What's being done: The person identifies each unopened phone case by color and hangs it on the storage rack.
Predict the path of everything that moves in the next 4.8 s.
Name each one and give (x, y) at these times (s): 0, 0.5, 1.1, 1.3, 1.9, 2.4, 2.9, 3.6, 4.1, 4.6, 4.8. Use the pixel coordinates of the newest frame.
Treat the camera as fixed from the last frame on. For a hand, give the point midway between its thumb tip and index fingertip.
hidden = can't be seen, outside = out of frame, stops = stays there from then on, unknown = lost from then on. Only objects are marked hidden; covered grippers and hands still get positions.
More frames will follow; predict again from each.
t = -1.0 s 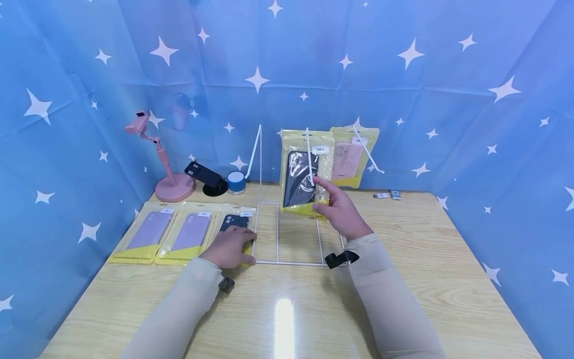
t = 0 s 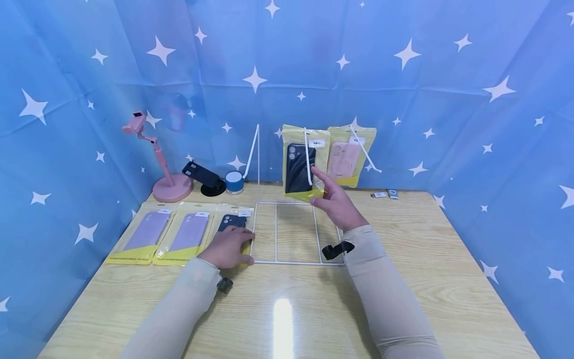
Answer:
right hand: (318, 183) (329, 195) (345, 238) stops

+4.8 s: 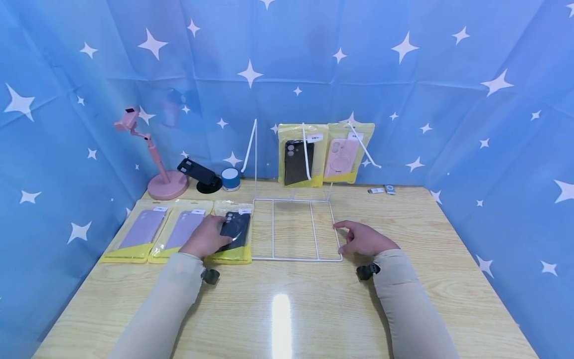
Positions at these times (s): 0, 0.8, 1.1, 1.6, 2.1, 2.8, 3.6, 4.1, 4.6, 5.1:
black phone case in yellow packet: (233, 231) (235, 223) (244, 214) (269, 216) (291, 226) (300, 220) (299, 208) (301, 200) (301, 191) (300, 181)
left hand: (235, 227) (238, 219) (243, 215) (262, 221) (280, 237) (289, 228) (292, 214) (294, 206) (294, 196) (295, 185)

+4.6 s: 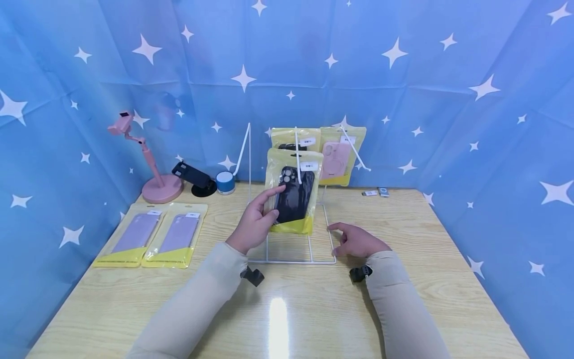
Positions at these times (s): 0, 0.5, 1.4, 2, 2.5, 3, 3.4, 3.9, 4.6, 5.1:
black phone case in yellow packet: (293, 193) (293, 183) (292, 168) (291, 164) stops
left hand: (287, 198) (288, 188) (288, 175) (275, 185) (255, 198) (231, 198) (195, 199) (180, 208) (185, 215) (192, 216)

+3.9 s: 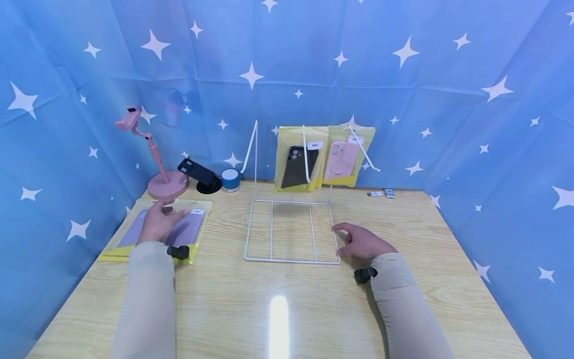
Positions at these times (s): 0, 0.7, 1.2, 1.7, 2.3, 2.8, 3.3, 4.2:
purple phone case in yellow packet: (184, 231) (184, 231) (189, 233) (192, 234) (193, 235) (197, 235) (196, 230) (216, 208)
left hand: (186, 205) (191, 212) (197, 213) (200, 214) (201, 214) (203, 215) (198, 205) (221, 192)

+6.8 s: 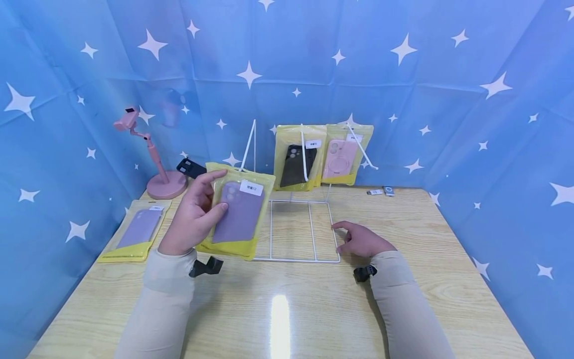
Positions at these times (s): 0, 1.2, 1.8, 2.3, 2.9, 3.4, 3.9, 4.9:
purple phone case in yellow packet: (237, 211) (246, 197) (248, 187) (247, 182) (247, 172) (247, 164) (247, 162) (254, 154)
left hand: (232, 187) (247, 200) (253, 206) (247, 197) (240, 186) (241, 185) (240, 187) (156, 198)

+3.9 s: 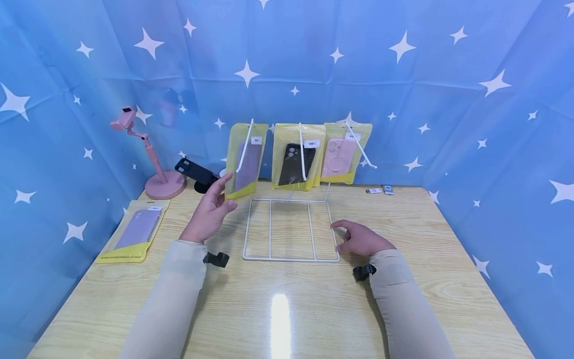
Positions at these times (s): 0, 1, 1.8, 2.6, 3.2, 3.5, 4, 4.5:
purple phone case in yellow packet: (135, 231) (135, 231) (144, 230) (154, 227) (162, 226) (171, 221) (191, 207) (203, 202)
left hand: (239, 187) (154, 199) (146, 219) (159, 216) (162, 213) (169, 209) (192, 197) (206, 191)

